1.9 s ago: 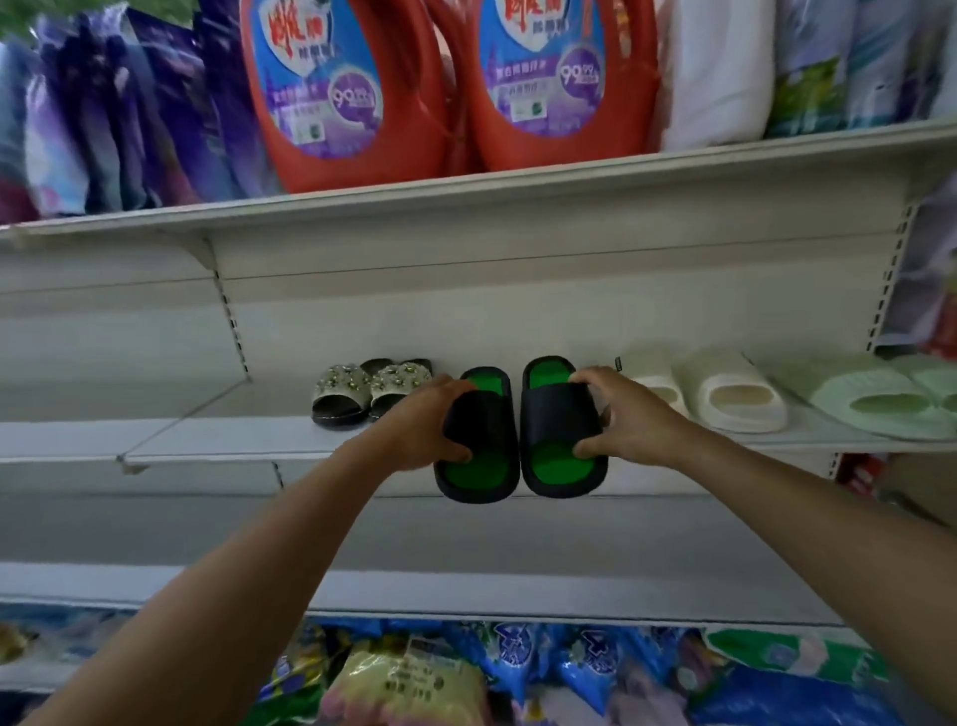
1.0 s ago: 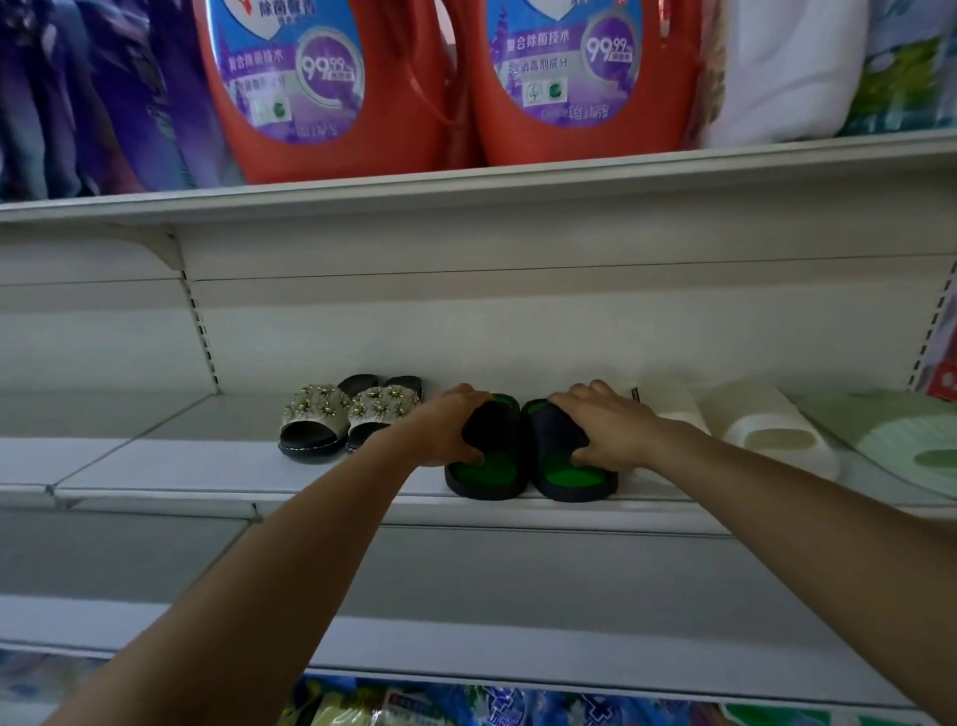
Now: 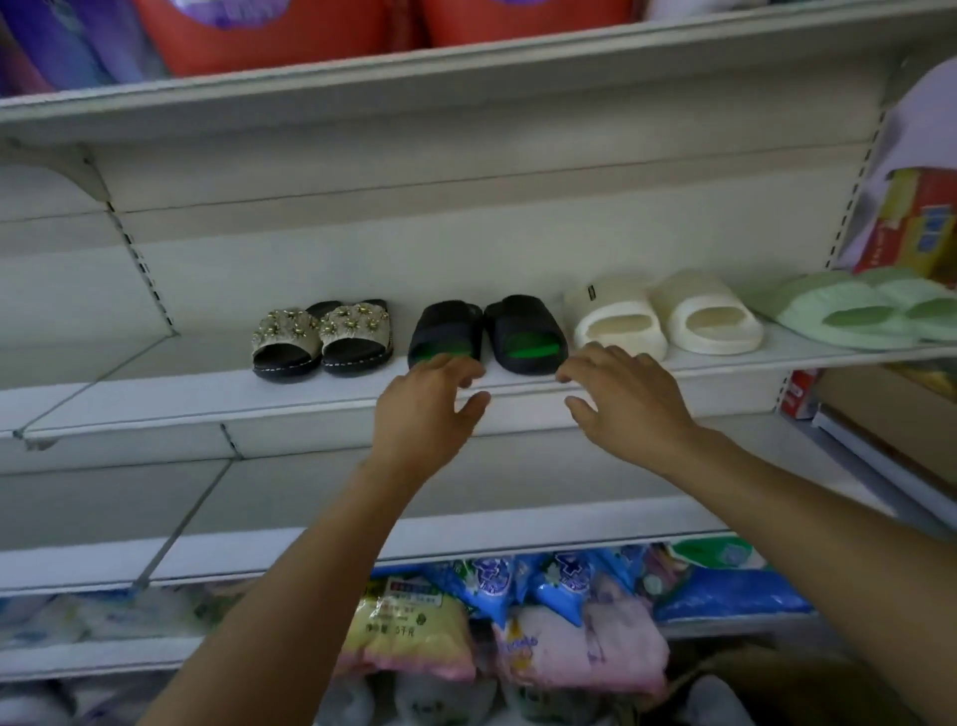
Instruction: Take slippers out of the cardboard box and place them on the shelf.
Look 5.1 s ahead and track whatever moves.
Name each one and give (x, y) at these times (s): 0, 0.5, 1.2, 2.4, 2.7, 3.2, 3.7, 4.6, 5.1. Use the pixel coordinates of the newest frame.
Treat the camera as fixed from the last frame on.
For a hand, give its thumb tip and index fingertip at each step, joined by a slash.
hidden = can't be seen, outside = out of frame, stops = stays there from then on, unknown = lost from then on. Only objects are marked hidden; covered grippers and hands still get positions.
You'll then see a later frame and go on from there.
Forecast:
black slipper with beige patterned strap: hidden outside outside outside outside outside outside (827, 725) (807, 655)
black slipper with beige patterned strap: hidden outside outside outside outside outside outside outside (930, 714)
left hand: (486, 391)/(483, 367) (662, 618)/(662, 602) outside outside outside outside outside outside outside/(741, 701)
right hand: (566, 393)/(556, 372) (777, 580)/(760, 557) outside outside outside outside outside outside (856, 624)/(789, 576)

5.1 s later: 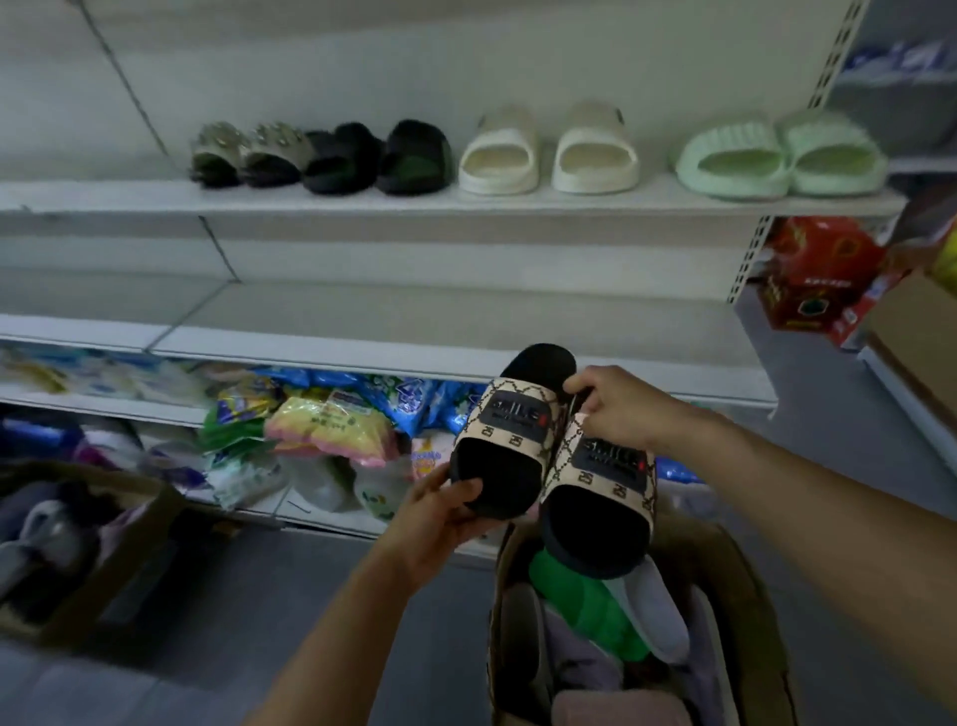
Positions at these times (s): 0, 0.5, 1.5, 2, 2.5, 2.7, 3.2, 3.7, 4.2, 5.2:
black slipper with beige patterned strap: (516, 428) (184, 336) outside (13, 162) outside outside outside outside hidden hidden
black slipper with beige patterned strap: (601, 486) (304, 354) (27, 178) (86, 166) outside (15, 144) (14, 133) (6, 137) hidden hidden
left hand: (482, 494)/(485, 466) (185, 423)/(212, 393) outside (19, 194)/(44, 201) (13, 211)/(22, 177) (28, 208)/(35, 188) (39, 178)/(52, 156) (87, 202)/(102, 165) (377, 459)/(406, 432) (573, 556)/(571, 557)
right hand: (585, 424)/(561, 390) (320, 296)/(289, 297) (35, 127)/(6, 115) (92, 130)/(77, 118) (44, 221)/(71, 195) (103, 221)/(90, 199) (91, 184)/(93, 165) (166, 206)/(185, 178) (497, 512)/(529, 485) (662, 638)/(662, 634)

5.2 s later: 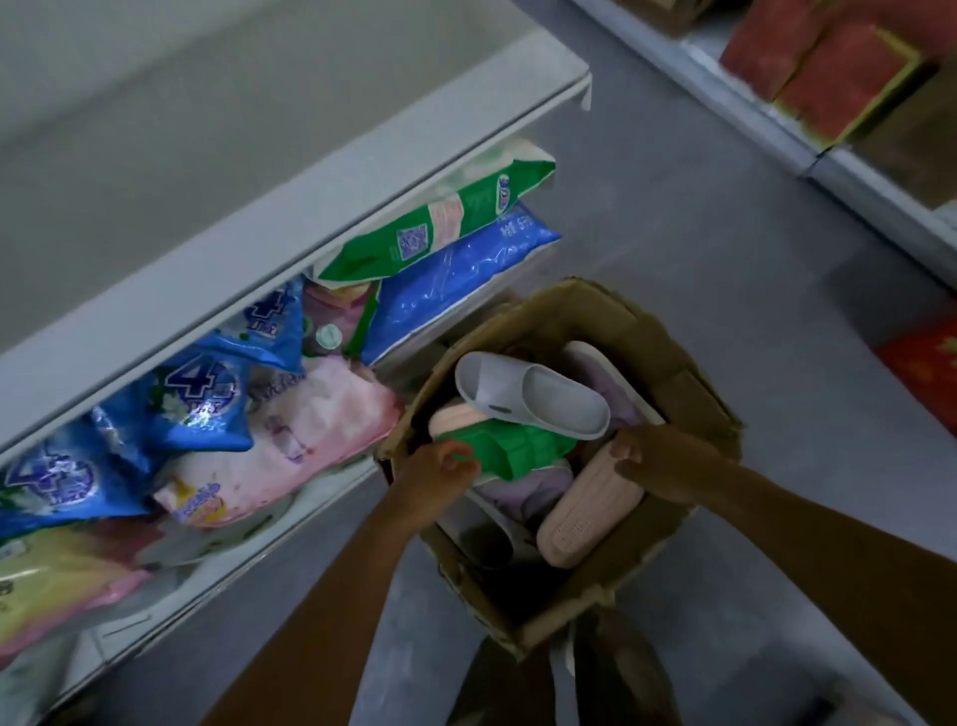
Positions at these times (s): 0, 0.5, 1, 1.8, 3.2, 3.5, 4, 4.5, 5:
light gray slipper: (531, 395) (531, 395) (531, 395) (531, 395) (649, 408) (581, 419) (563, 400) (543, 401) (532, 388)
light gray slipper: (481, 531) (481, 531) (497, 536) (571, 441) (530, 431) (517, 458) (519, 451) (521, 451) (531, 462)
left hand: (485, 468)/(479, 461) (475, 502)/(479, 479) (481, 503)/(480, 490) (547, 470)/(536, 467) (528, 418)/(475, 380) (519, 462)/(458, 418) (511, 442)/(469, 409) (454, 419)/(445, 409) (460, 407)/(461, 404)
right hand: (616, 458)/(608, 447) (595, 474)/(594, 469) (601, 503)/(598, 502) (596, 409)/(606, 411) (682, 408)/(682, 391) (607, 402)/(613, 399) (556, 407)/(557, 389) (527, 420)/(536, 414) (558, 411)/(549, 411)

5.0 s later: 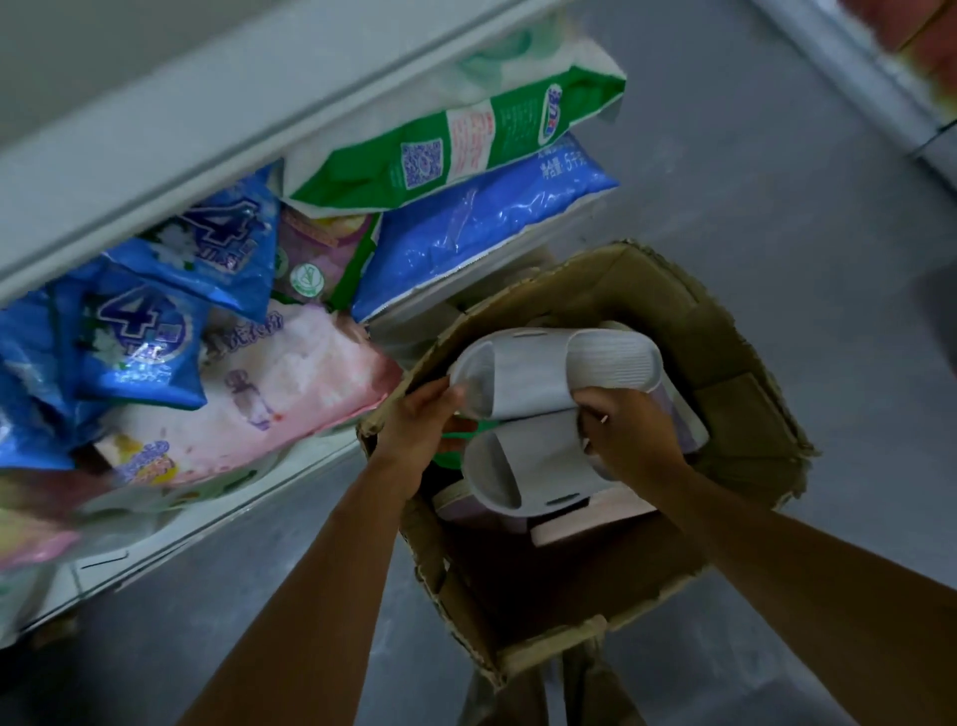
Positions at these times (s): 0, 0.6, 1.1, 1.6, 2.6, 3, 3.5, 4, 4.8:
light gray slipper: (553, 371) (530, 522) hidden hidden hidden hidden hidden hidden hidden
light gray slipper: (541, 464) (700, 591) hidden hidden hidden hidden hidden hidden hidden
left hand: (462, 387)/(464, 383) (375, 516)/(389, 459) unknown
right hand: (584, 407)/(571, 405) (640, 400)/(605, 445) unknown

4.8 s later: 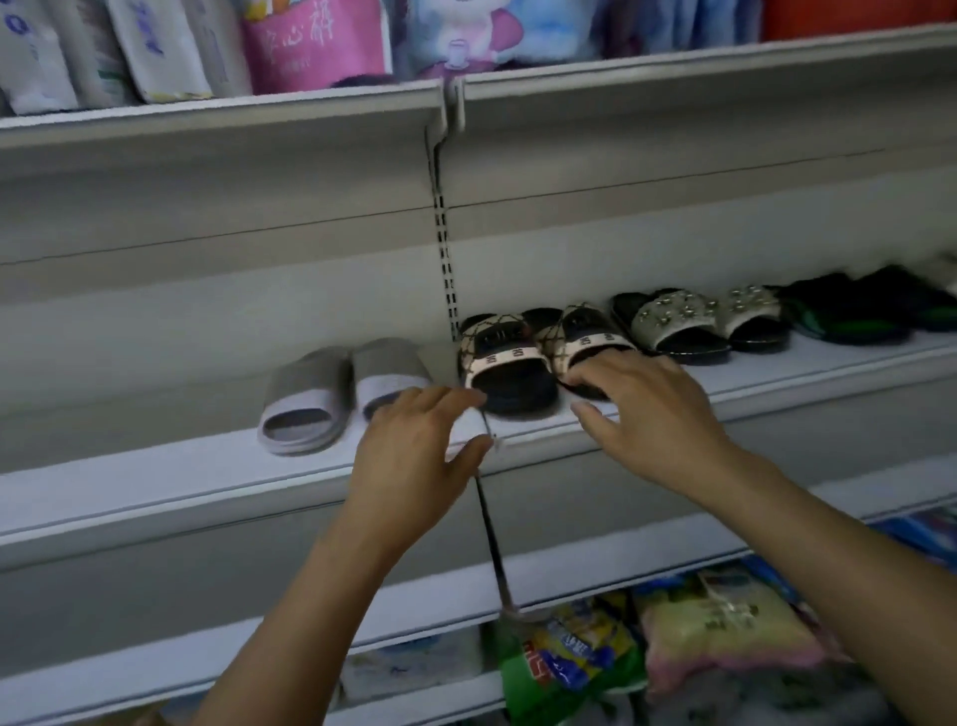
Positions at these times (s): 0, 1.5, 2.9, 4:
left hand: (489, 435)/(482, 392) outside outside outside
right hand: (576, 405)/(567, 377) outside outside outside

